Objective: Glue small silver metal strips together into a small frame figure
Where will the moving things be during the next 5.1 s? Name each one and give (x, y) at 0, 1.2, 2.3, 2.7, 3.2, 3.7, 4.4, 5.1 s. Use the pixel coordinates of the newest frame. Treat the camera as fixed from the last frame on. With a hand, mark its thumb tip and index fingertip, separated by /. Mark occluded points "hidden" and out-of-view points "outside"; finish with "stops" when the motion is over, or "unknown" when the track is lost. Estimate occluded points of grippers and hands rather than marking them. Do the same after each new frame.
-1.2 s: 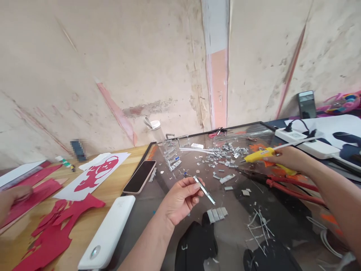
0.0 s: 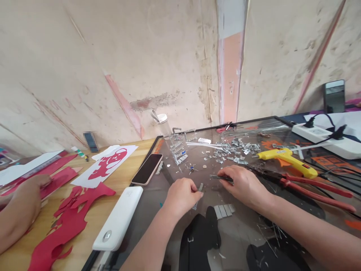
silver metal strip with crosspiece: (199, 193) (205, 193) (205, 197) (206, 196) (206, 196) (206, 197) (205, 196) (210, 191)
straight silver metal strip: (220, 178) (216, 183) (216, 185) (217, 186) (216, 185) (216, 185) (218, 179) (222, 168)
left hand: (200, 194)/(198, 195) (204, 195)/(204, 193) (202, 192)/(206, 195) (203, 192)/(206, 195) (205, 194)/(207, 194) (205, 194)/(208, 194) (202, 193)/(205, 193) (214, 186)/(210, 186)
right hand: (224, 179)/(220, 178) (221, 184)/(217, 185) (219, 185)/(216, 186) (217, 188)/(212, 184) (216, 184)/(214, 186) (216, 184)/(214, 187) (219, 178)/(216, 182) (217, 172)/(219, 174)

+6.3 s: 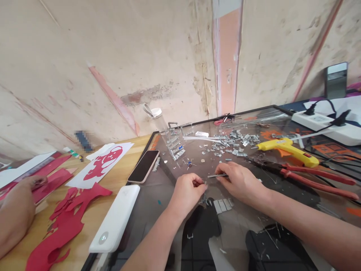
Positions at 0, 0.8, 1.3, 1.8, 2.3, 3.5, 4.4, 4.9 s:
yellow hot glue gun: (285, 147) (285, 147) (283, 147) (270, 133) (231, 166) (222, 170) (222, 169) (276, 139)
silver metal strip with crosspiece: (204, 192) (203, 193) (204, 187) (202, 186) stops
straight silver metal strip: (217, 175) (219, 180) (222, 181) stops
left hand: (205, 187)/(204, 187) (199, 190)/(202, 194) (199, 188)/(202, 188) (200, 187)/(202, 181) (194, 187)/(198, 186) (195, 190)/(199, 189) (194, 189)/(198, 190) (197, 189)/(197, 192)
right hand: (221, 176)/(218, 177) (220, 179)/(221, 179) (289, 152)/(297, 156) (271, 147)/(267, 142) (237, 178)/(231, 172) (228, 179)/(225, 176) (226, 177)/(224, 174) (270, 136)/(274, 141)

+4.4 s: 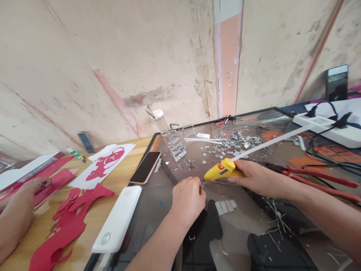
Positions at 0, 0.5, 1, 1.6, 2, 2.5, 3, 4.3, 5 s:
yellow hot glue gun: (224, 170) (278, 140) (290, 151) (295, 150) stops
left hand: (196, 190)/(199, 192) (198, 191)/(199, 193) (197, 189)/(198, 189) (202, 189)/(203, 192) (203, 189)/(205, 194) (203, 188)/(206, 192) (204, 188)/(207, 192) (206, 184)/(209, 181) (206, 183)/(209, 183)
right hand: (228, 178)/(225, 175) (271, 137)/(276, 143) (282, 143)/(297, 148) (223, 182)/(223, 183) (219, 180)/(218, 182) (218, 181)/(216, 184) (216, 181)/(213, 183) (236, 181)/(231, 181) (233, 181)/(228, 185)

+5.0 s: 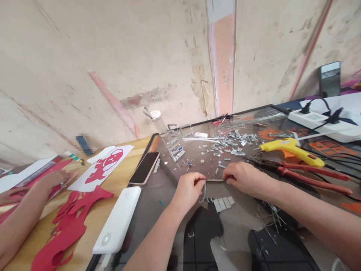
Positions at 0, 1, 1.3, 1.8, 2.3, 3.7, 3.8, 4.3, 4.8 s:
left hand: (204, 181)/(207, 181) (201, 184)/(199, 189) (203, 186)/(200, 191) (203, 187)/(203, 189) stops
right hand: (231, 179)/(226, 183) (230, 178)/(225, 180) (219, 177)/(209, 177) (218, 179)/(207, 180) (219, 180)/(205, 181) (225, 178)/(222, 179) (224, 179)/(222, 177) (225, 178)/(225, 180) (224, 175)/(225, 179)

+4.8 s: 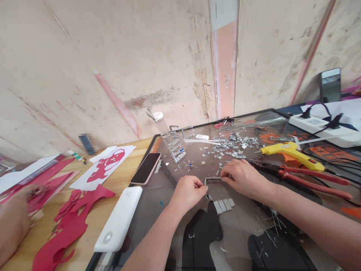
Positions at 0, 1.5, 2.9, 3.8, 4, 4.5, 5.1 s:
straight silver metal strip: (215, 178) (219, 177) (220, 179) (224, 180) (225, 179) (222, 173) (231, 183)
left hand: (206, 188)/(204, 192) (203, 182)/(209, 174) (185, 176)/(192, 164) (207, 189)/(204, 192) (208, 187)/(205, 190) (211, 190)/(207, 187) (209, 188)/(205, 186)
right hand: (225, 177)/(225, 181) (230, 174)/(229, 179) (227, 173)/(225, 178) (233, 176)/(229, 183) (233, 175)/(230, 181) (230, 173)/(221, 174) (236, 173)/(232, 179)

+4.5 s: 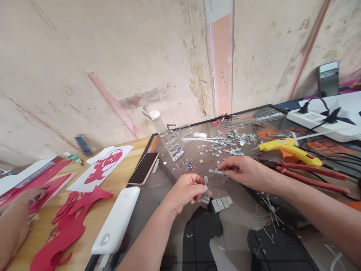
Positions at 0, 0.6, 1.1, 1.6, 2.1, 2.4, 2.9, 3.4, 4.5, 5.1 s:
yellow hot glue gun: (287, 147) (287, 147) (287, 147) (255, 141) (239, 160) (236, 165) (236, 166) (236, 166) (239, 165) (254, 155)
straight silver metal strip: (218, 172) (227, 182) (235, 184) stops
right hand: (227, 171)/(219, 172) (233, 171)/(229, 176) (291, 155)/(306, 155) (262, 154)/(258, 146) (242, 173)/(232, 169) (238, 178)/(230, 175) (239, 179)/(231, 177) (240, 179)/(232, 177) (242, 178)/(234, 176) (255, 165)/(252, 165)

